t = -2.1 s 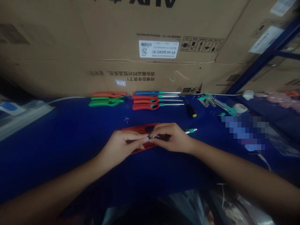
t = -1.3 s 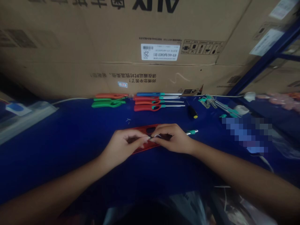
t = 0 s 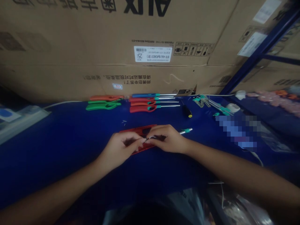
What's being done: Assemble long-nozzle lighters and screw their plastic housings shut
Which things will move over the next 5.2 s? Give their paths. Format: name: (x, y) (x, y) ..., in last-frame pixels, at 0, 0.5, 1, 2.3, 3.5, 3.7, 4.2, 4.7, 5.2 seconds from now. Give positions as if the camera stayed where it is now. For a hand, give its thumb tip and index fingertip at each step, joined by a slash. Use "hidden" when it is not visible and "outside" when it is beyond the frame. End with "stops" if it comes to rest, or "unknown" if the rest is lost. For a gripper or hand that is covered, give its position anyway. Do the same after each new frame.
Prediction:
red lighter housing half with metal nozzle: (147, 144) (148, 144) (149, 143) (148, 142) (151, 143) stops
left hand: (145, 140)/(143, 145) (144, 140)/(144, 142) (142, 139)/(142, 140) (141, 141)/(144, 142) (145, 147)/(150, 141) stops
right hand: (147, 142)/(146, 143) (153, 146)/(147, 137) (156, 140)/(155, 141) (154, 140)/(149, 139) (155, 139)/(154, 140) (154, 139)/(154, 140) (154, 140)/(153, 141) (155, 137)/(155, 138) (155, 146)/(155, 145)

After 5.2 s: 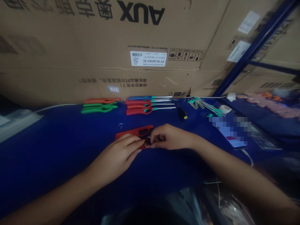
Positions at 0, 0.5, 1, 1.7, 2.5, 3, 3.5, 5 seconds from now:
right hand: (152, 148)/(152, 147) (153, 147)/(153, 147) (152, 147)/(151, 149) (153, 145)/(153, 145) (153, 145)/(152, 146) (157, 142)/(156, 143) (157, 143)/(155, 145) (190, 107)/(186, 102)

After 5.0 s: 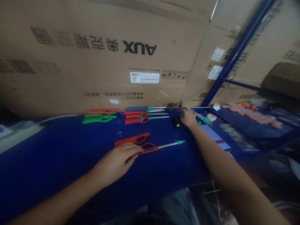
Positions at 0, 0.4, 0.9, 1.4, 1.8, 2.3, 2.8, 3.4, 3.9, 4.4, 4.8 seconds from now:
red lighter housing half with metal nozzle: (149, 149) (149, 148) (149, 149) (149, 149) (149, 149) (149, 150) (149, 149) (148, 149) (147, 151) (146, 153) (145, 154)
green plastic trigger: hidden hidden (179, 111) (158, 133) (158, 132) (155, 136) (155, 137) (154, 136) (148, 148) (146, 151) (146, 151)
left hand: (137, 154)/(145, 152) (138, 156)/(145, 152) (139, 156)/(146, 152) (142, 154)/(145, 153) (141, 153)/(144, 154) (141, 152)/(143, 153) (143, 155)/(144, 158) (141, 153)/(143, 148) (141, 155)/(142, 149) (143, 157)/(143, 150) (143, 158)/(143, 151)
right hand: (182, 116)/(179, 112) (182, 116)/(178, 114) (176, 110)/(176, 110) (154, 128)/(156, 128) (160, 135)/(160, 132) (159, 134)/(160, 136) (154, 135)/(155, 138) (158, 139)/(159, 138) (154, 148)/(152, 150) (153, 152)/(152, 153) (153, 152)/(152, 155)

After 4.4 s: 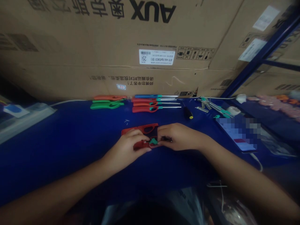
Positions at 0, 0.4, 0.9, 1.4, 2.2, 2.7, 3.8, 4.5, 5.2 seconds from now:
clear lighter gas tank: hidden hidden hidden hidden hidden hidden hidden (149, 136) (141, 129)
left hand: (149, 148)/(150, 141) (150, 149)/(150, 141) (150, 148)/(151, 141) (150, 148)/(151, 142) (149, 148)/(155, 141) (146, 150)/(155, 143) (147, 148)/(158, 141) (150, 143)/(154, 137) (146, 132)/(144, 131)
right hand: (161, 144)/(160, 145) (161, 145)/(160, 147) (161, 145)/(159, 148) (160, 144)/(158, 148) (162, 144)/(163, 148) (162, 144)/(160, 148) (200, 111)/(198, 108) (149, 142)/(150, 136) (158, 141)/(153, 140)

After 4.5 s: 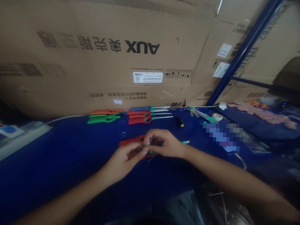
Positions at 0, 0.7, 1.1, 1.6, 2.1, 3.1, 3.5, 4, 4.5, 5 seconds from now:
red lighter housing half with metal nozzle: (151, 153) (151, 153) (145, 155) (147, 151) stops
clear lighter gas tank: (145, 146) (138, 140) (139, 142) (141, 145) (141, 146) stops
left hand: (146, 152)/(150, 146) (142, 142)/(141, 141) (143, 144)/(141, 143) (145, 149)/(142, 144) (144, 149)/(143, 144) (144, 150)/(145, 145) stops
right hand: (146, 151)/(146, 145) (154, 150)/(149, 149) (153, 156)/(151, 157) (147, 145)/(150, 144) (148, 142)/(149, 144) (147, 143)/(149, 145) (147, 143)/(148, 145) (147, 144)/(148, 146) (147, 141)/(150, 143) (147, 142)/(149, 144)

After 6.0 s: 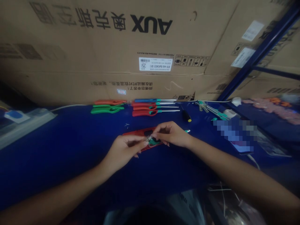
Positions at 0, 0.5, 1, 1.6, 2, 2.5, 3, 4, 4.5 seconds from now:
clear lighter gas tank: (146, 140) (146, 141) (143, 144) (140, 147) stops
left hand: (148, 143)/(149, 140) (149, 144)/(150, 140) (144, 146)/(144, 145) (142, 149)/(143, 148) (142, 148)/(142, 149) (141, 148)/(143, 152) (141, 149)/(142, 145) (143, 147)/(145, 147) (143, 147)/(145, 148)
right hand: (151, 136)/(154, 137) (150, 138)/(153, 139) (156, 132)/(153, 132) (155, 149)/(144, 142) (157, 153)/(144, 148) (158, 160)/(144, 148) (162, 145)/(158, 143) (160, 143)/(158, 143) (161, 144)/(157, 145)

